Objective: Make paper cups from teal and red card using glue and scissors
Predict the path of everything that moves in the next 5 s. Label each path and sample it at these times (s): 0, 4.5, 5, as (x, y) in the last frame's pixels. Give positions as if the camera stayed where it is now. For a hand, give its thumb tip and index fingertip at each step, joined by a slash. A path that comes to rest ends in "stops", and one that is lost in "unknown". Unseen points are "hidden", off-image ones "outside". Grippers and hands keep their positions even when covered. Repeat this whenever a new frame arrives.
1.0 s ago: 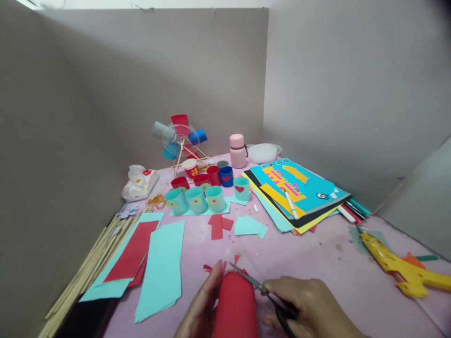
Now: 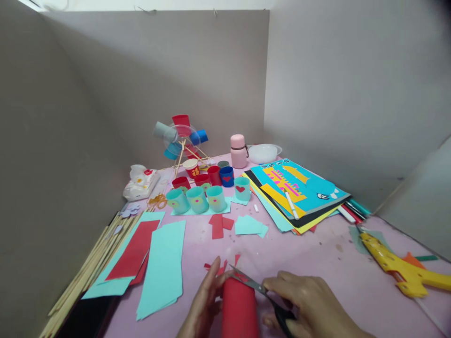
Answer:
red paper cup: (239, 308) hidden (254, 316)
black-handled scissors: (268, 294) (267, 290) (284, 277)
right hand: (269, 318)/(262, 303) (258, 324)/(246, 294) (278, 309)/(262, 276)

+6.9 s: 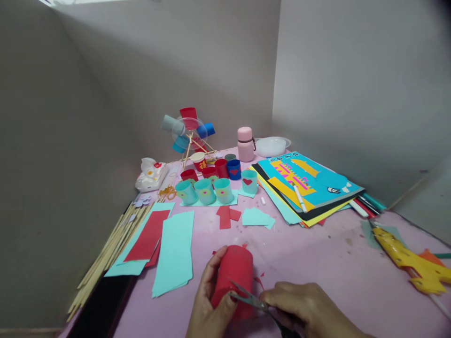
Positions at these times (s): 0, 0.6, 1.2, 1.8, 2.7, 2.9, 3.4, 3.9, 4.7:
red paper cup: (234, 280) (234, 279) (234, 278) (236, 279) (239, 278) (245, 278) (244, 279) (241, 281) (231, 277)
black-handled scissors: (268, 309) (271, 310) (268, 301) stops
left hand: (228, 291)/(224, 250) (230, 289)/(224, 251) (232, 293)/(223, 249) (237, 293)/(225, 250) (237, 286)/(229, 274) (233, 285)/(234, 292) (238, 290)/(234, 284) (234, 309)/(223, 245) (244, 302)/(224, 251)
right hand: outside/(260, 320) outside/(290, 335) (264, 336)/(253, 301) outside/(260, 312) (271, 328)/(264, 309) (266, 337)/(259, 307) (265, 334)/(258, 304) (265, 336)/(261, 308) (266, 332)/(256, 296)

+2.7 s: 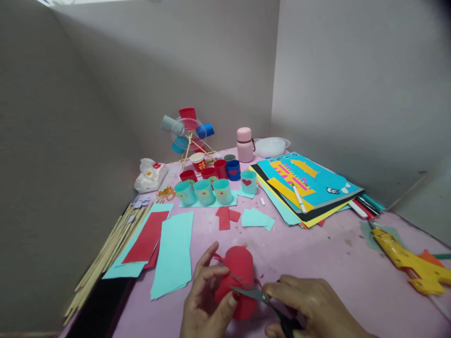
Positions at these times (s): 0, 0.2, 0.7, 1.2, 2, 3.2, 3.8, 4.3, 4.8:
red paper cup: (237, 280) (244, 280) (243, 281) (239, 282) (230, 279) (234, 283) (231, 281) (232, 281) (237, 296)
black-handled scissors: (269, 301) (268, 304) (269, 304) (269, 305) (268, 304) (271, 311) (269, 309) (272, 312) (276, 284)
left hand: (236, 288)/(228, 275) (232, 287)/(233, 294) (236, 292)/(233, 286) (232, 311)/(222, 246) (243, 305)/(223, 253) (237, 309)/(228, 261) (238, 304)/(226, 260) (238, 304)/(226, 261) (244, 314)/(229, 283)
right hand: (270, 330)/(263, 311) outside/(259, 309) (264, 337)/(257, 306) outside/(261, 310) (266, 335)/(255, 298) outside/(267, 329) outside/(261, 322) (265, 334)/outside (265, 316)/(258, 294)

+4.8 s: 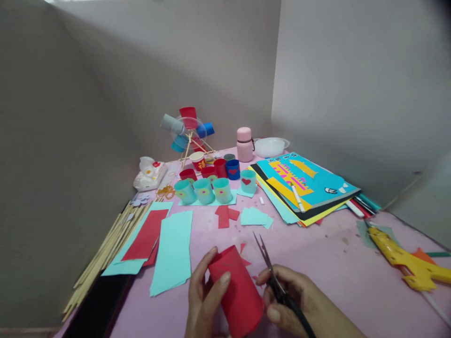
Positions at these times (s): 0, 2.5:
red paper cup: (237, 291) (253, 292)
black-handled scissors: (275, 280) (282, 273)
left hand: (243, 309)/(229, 278) (256, 336)/(220, 264)
right hand: (263, 310)/(257, 290) (277, 300)/(260, 257)

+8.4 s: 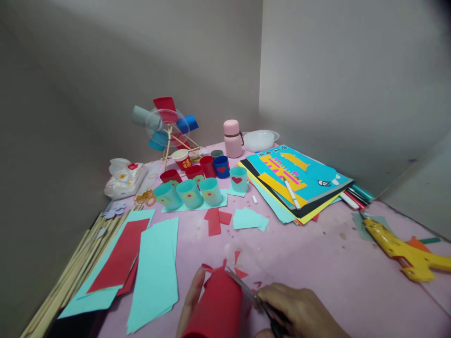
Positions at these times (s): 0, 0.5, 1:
red paper cup: (217, 306) (227, 310) (239, 314)
black-handled scissors: (259, 301) (260, 301) (274, 296)
right hand: outside/(254, 314) outside/(258, 318) outside/(247, 289)

